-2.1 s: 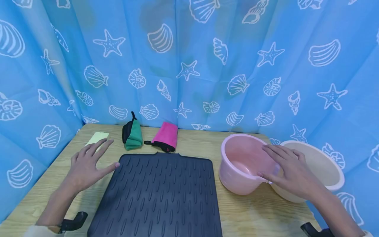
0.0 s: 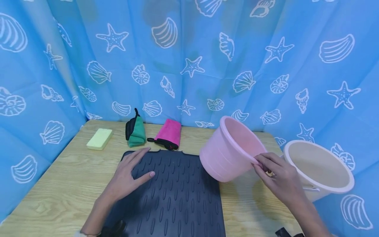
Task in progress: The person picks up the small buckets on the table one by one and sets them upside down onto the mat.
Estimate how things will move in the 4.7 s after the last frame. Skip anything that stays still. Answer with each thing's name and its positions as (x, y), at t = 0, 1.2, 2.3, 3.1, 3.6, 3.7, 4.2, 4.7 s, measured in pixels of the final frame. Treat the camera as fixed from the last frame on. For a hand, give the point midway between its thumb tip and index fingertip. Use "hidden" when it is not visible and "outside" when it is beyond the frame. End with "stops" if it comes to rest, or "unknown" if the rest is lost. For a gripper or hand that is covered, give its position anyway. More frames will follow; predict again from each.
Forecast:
pink plastic bucket: (232, 150) (190, 143) (170, 146) (131, 154) (107, 158) (102, 158) (80, 158) (75, 163)
left hand: (156, 158) (165, 148) (156, 145) (115, 149) (91, 152) (87, 151) (68, 145) (70, 144)
right hand: (254, 161) (218, 154) (201, 157) (215, 182) (217, 203) (217, 207) (217, 216) (215, 215)

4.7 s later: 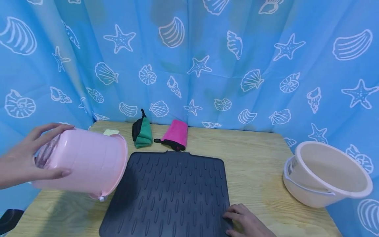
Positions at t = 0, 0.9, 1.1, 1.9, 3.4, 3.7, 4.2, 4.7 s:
pink plastic bucket: (83, 163) (116, 166) (119, 166) (132, 168) (140, 172) stops
left hand: (79, 145) (116, 150) (120, 150) (142, 148) (162, 155) (163, 156) (166, 154) (176, 161)

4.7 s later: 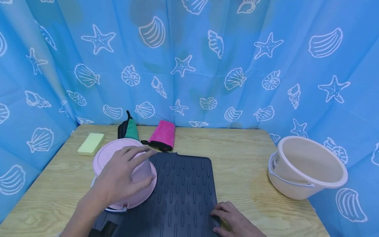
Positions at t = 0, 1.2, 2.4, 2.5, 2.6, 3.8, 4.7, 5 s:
beige plastic bucket: (306, 168) (306, 168) (306, 168) (306, 168) (306, 168) (298, 166) (248, 155) (237, 155)
left hand: (159, 162) (179, 208) (179, 216) stops
right hand: (212, 217) (212, 217) (249, 177) (253, 173) (258, 169) (293, 169) (268, 160) (260, 160)

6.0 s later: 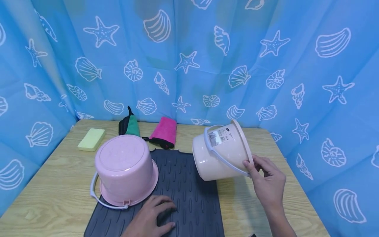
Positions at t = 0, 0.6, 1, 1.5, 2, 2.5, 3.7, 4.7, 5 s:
beige plastic bucket: (222, 151) (218, 151) (215, 150) (210, 149) (204, 146) (197, 144) (187, 162) (184, 167) (184, 167)
left hand: (180, 212) (181, 195) (179, 155) (191, 139) (190, 138) (189, 135) (193, 149) (197, 155) (200, 154)
right hand: (248, 157) (244, 156) (242, 155) (238, 153) (228, 154) (226, 173) (208, 217) stops

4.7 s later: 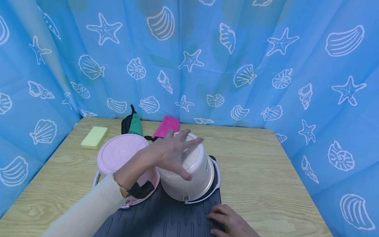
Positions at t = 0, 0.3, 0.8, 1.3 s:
left hand: (200, 156) (203, 155) (209, 156) (210, 156)

